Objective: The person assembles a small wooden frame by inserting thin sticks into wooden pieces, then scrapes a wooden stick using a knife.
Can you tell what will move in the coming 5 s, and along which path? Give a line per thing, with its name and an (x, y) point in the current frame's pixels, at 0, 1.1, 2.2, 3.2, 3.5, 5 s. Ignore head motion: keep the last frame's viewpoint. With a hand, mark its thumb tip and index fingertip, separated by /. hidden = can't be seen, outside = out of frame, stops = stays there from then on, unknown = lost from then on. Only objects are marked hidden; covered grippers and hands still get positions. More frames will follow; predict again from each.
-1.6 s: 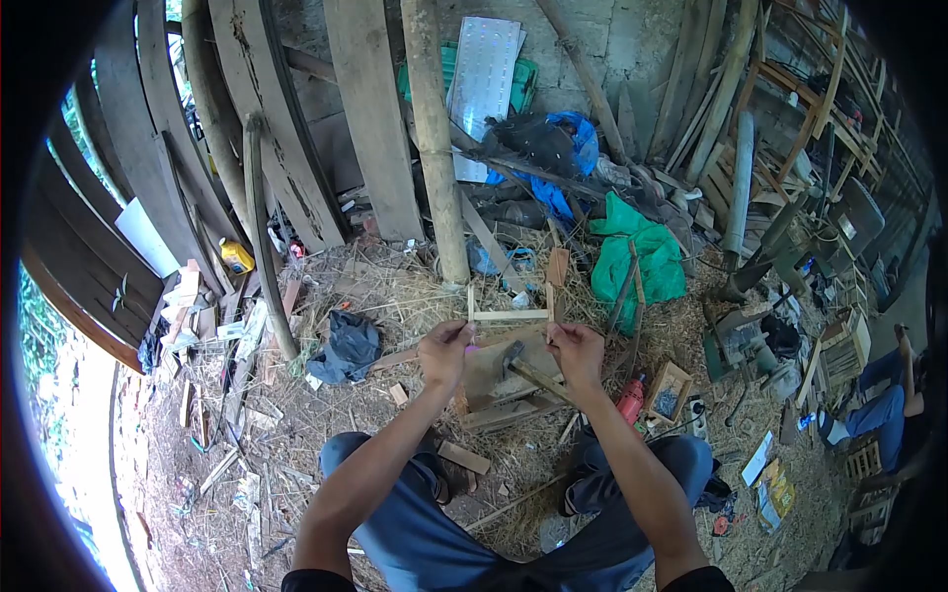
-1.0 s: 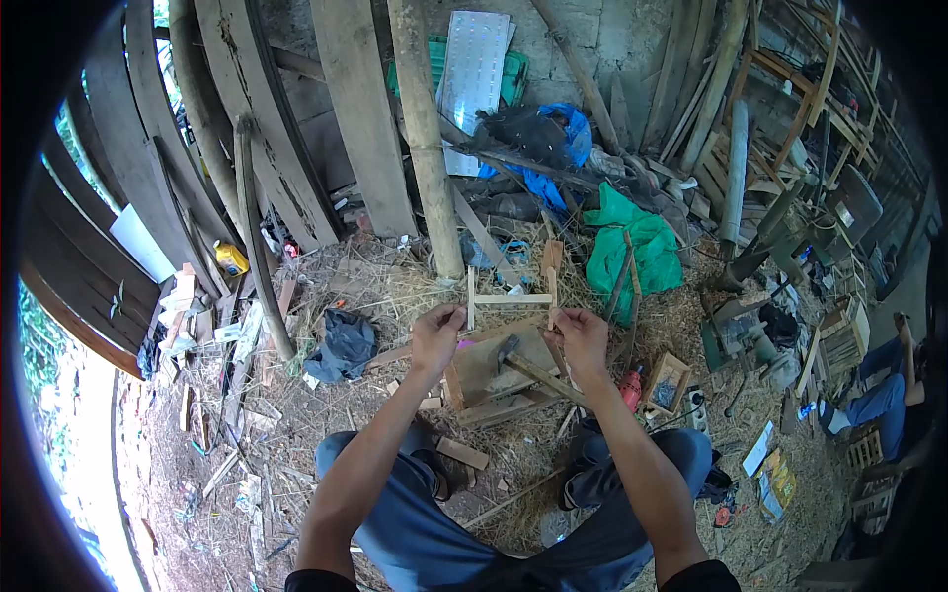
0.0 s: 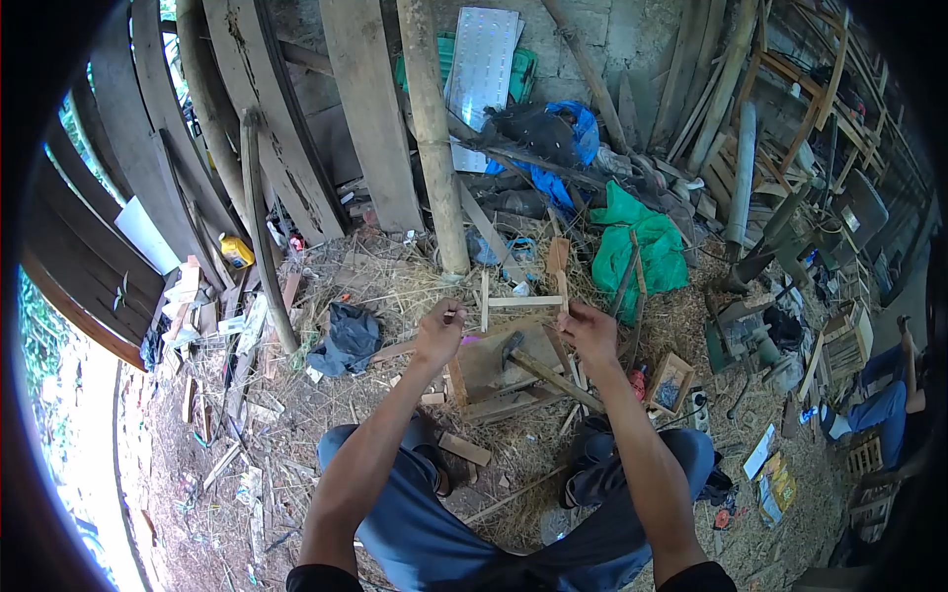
small H-shaped wooden frame: (524, 302) (513, 324) (507, 318) (632, 349) (609, 367) (604, 367)
left hand: (462, 310)/(462, 311) (493, 326)/(496, 328) (462, 316)/(465, 327) (616, 340)/(608, 328) (607, 360)/(601, 345) (627, 460)/(632, 454)
right hand: (560, 313)/(564, 306) (530, 338)/(525, 321) (534, 350)/(535, 345) (653, 364)/(653, 362) (634, 391)/(636, 374) (630, 470)/(626, 472)

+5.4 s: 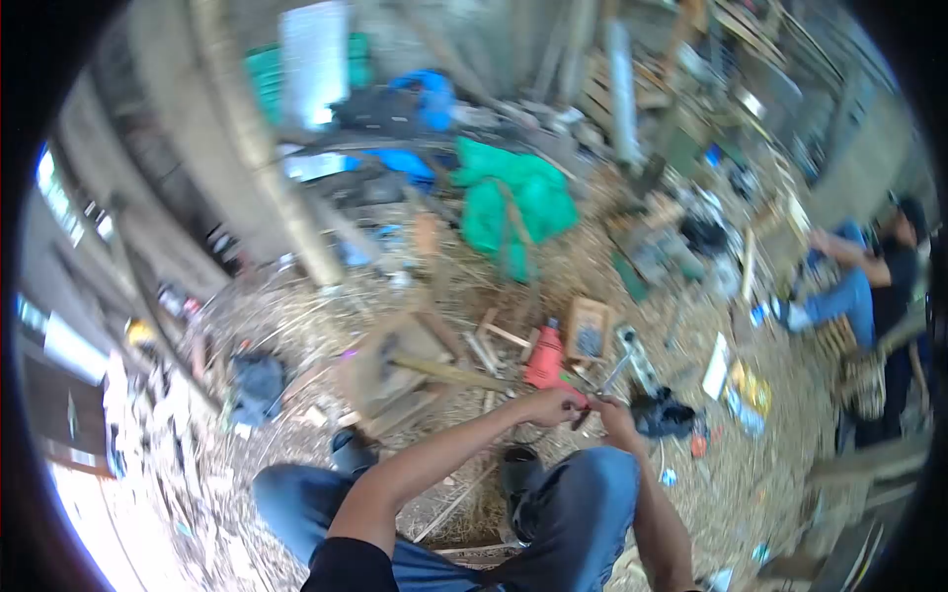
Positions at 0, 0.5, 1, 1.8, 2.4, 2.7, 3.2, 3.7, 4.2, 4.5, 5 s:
knife with a dark handle: (595, 397) (367, 286) (357, 276) (277, 242) (407, 186) (401, 203) (383, 202) (309, 330) (445, 190) (324, 331) (329, 327)
thin bamboo stick: hidden hidden hidden (259, 316) (336, 313) (338, 308) (295, 312) (285, 287) (317, 317) (322, 284) (327, 285)
left hand: (578, 419)/(582, 409) (307, 318)/(311, 315) (318, 349)/(317, 341) (245, 344)/(247, 321) (302, 403)/(317, 374) (302, 335)/(312, 328) (278, 334)/(308, 336) (291, 343)/(307, 358) (314, 375)/(332, 378) (317, 344)/(336, 354) (324, 338)/(343, 344)
right hand: (591, 401)/(593, 404) (370, 299)/(375, 287) (358, 293)/(364, 289) (282, 308)/(300, 300) (362, 259)/(375, 259) (360, 261)/(370, 261) (358, 256)/(378, 276) (335, 322)/(352, 319) (461, 227)/(472, 231) (359, 312)/(367, 309) (367, 312)/(381, 305)

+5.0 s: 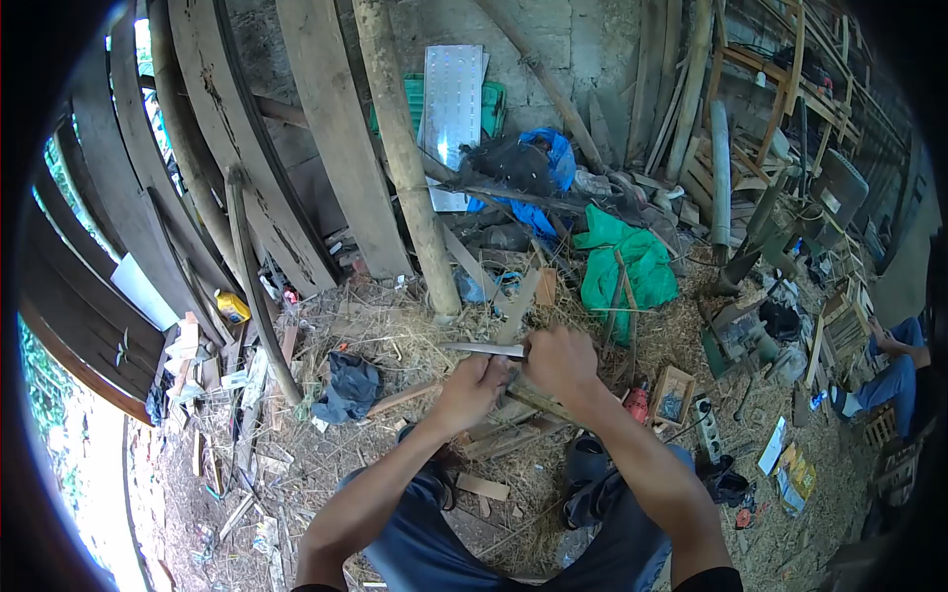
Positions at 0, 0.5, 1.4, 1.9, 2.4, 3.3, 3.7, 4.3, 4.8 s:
knife with a dark handle: (496, 349) (566, 268) (483, 357) (471, 358) (480, 356) (479, 375) (475, 372) hidden hidden
thin bamboo stick: (515, 314) (501, 314) (488, 361) (490, 361) (493, 358) (496, 362) (493, 362) hidden hidden
left hand: (506, 356)/(516, 365) (487, 349)/(498, 363) (468, 375)/(464, 370) (473, 378)/(471, 368) (464, 365)/(459, 356) (464, 369)/(466, 361) (441, 351)/(448, 340) (516, 308)/(511, 274) (529, 336)/(526, 295)
right hand: (535, 343)/(543, 340) (558, 303)/(563, 315) (489, 386)/(495, 380) (483, 387)/(483, 368) (485, 385)/(488, 373) (485, 392)/(493, 392) (481, 400)/(490, 387) (481, 390)/(490, 390) (483, 391)/(490, 386)

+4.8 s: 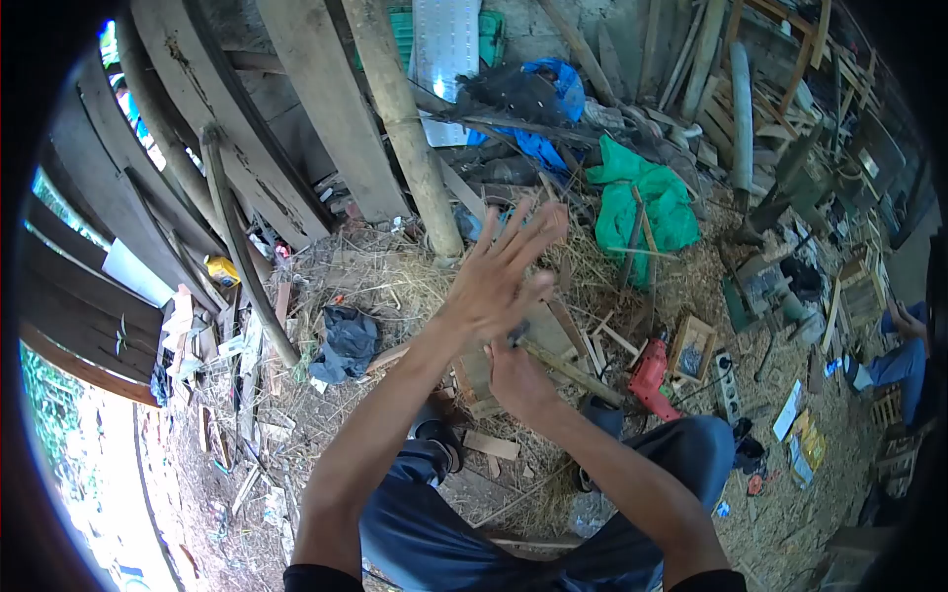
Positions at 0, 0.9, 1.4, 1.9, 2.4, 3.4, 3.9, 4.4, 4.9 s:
knife with a dark handle: hidden (461, 312) (475, 309) (476, 319) (472, 321) (479, 320) (473, 323) stops
wooden-handled hammer: (567, 369) (567, 369) (567, 369) (567, 369) (551, 373) (513, 322) (502, 337) (509, 327) (546, 314)
left hand: (544, 287)/(539, 235) (472, 344)/(459, 347) (475, 349)/(461, 340) (460, 347)/(456, 334) (450, 348)/(449, 332) (458, 354)/(458, 336) (451, 356)/(455, 330) (448, 357)/(453, 336) (453, 350)/(450, 336)
right hand: (488, 352)/(497, 345) (468, 384)/(487, 352) (485, 336)/(486, 313) (482, 327)/(489, 329) (547, 383)/(549, 348) (529, 350)/(542, 339) (523, 356)/(533, 347) (524, 351)/(538, 345) (543, 344)/(552, 334)

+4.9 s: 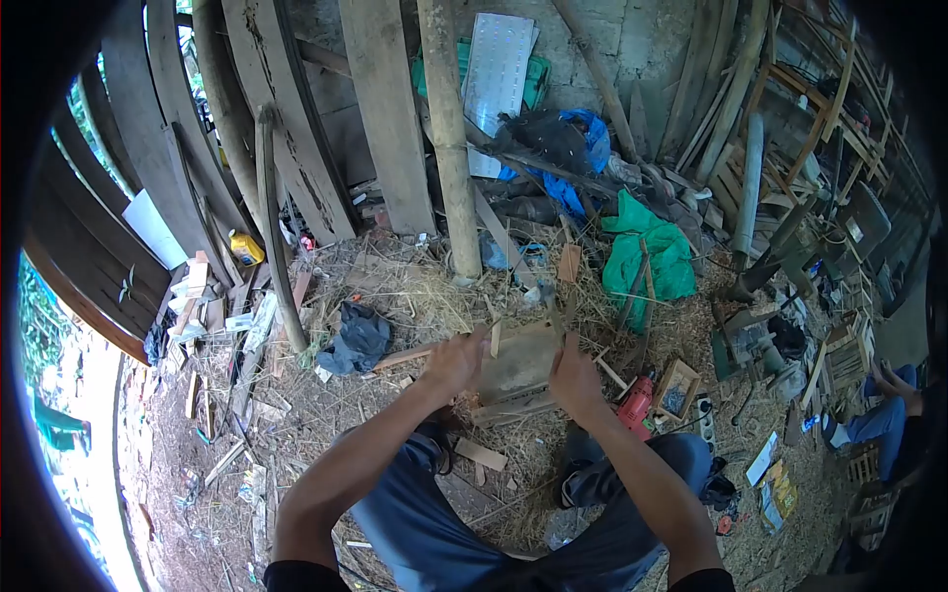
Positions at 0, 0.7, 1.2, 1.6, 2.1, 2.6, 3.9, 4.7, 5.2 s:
knife with a dark handle: (495, 323) (501, 329) (514, 330) (510, 339) (502, 350) hidden (538, 293) (617, 252) (538, 337)
wooden-handled hammer: (561, 326) (572, 361) (580, 387) stops
thin bamboo stick: (495, 340) (506, 344) (500, 335) (498, 338) (486, 355) hidden (520, 353) (570, 281) (589, 283)
left hand: (478, 346)/(477, 335) (510, 336)/(496, 343) (503, 319)/(502, 313) (499, 320)/(499, 315) (491, 331)/(490, 330) (490, 339)/(491, 336) (500, 304)/(494, 311) (558, 330)/(561, 322) (557, 339)/(566, 325)
right hand: (555, 352)/(562, 345) (516, 344)/(504, 357) (524, 356)/(535, 354) (512, 356)/(522, 357) (500, 382)/(510, 370) (497, 395)/(507, 375) (547, 356)/(545, 350) (593, 294)/(596, 298) (569, 331)/(576, 321)

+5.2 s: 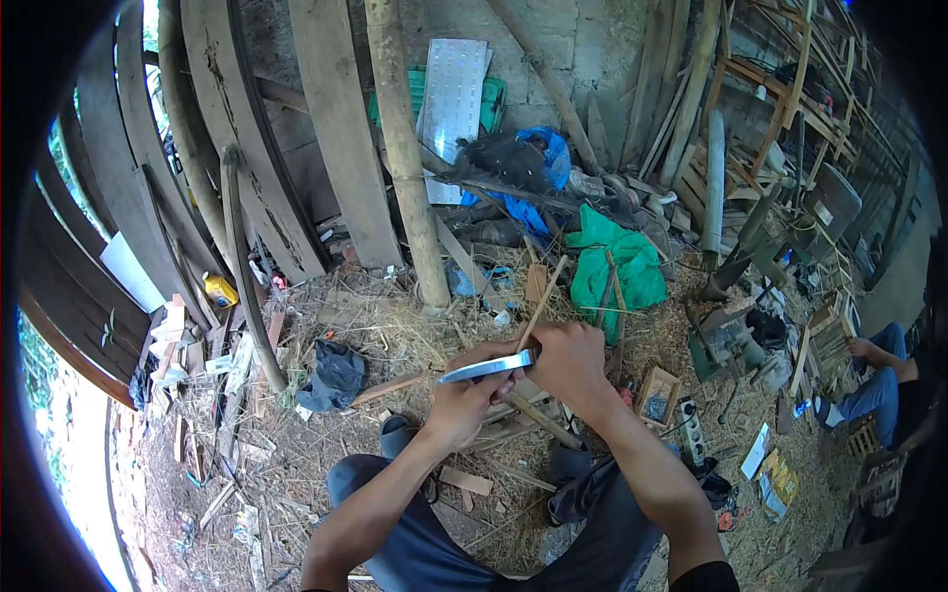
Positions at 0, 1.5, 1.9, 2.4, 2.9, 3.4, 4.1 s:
knife with a dark handle: (495, 366) (618, 286) (507, 350) (542, 319) (621, 280) (600, 268) (602, 271)
thin bamboo stick: (539, 308) (522, 324) (541, 306) (540, 314) (555, 325) (535, 319) (535, 333)
left hand: (511, 367)/(520, 352) (503, 359)/(513, 339) (513, 355)/(528, 334) (516, 361)/(525, 345) (523, 376)/(528, 357) (504, 354)/(513, 342) (511, 356)/(516, 349)
right hand: (526, 357)/(532, 346) (621, 308)/(623, 312) (544, 339)/(548, 341) (572, 333)/(576, 331) (628, 304)/(631, 308) (572, 303)/(557, 302) (562, 316)/(558, 317)

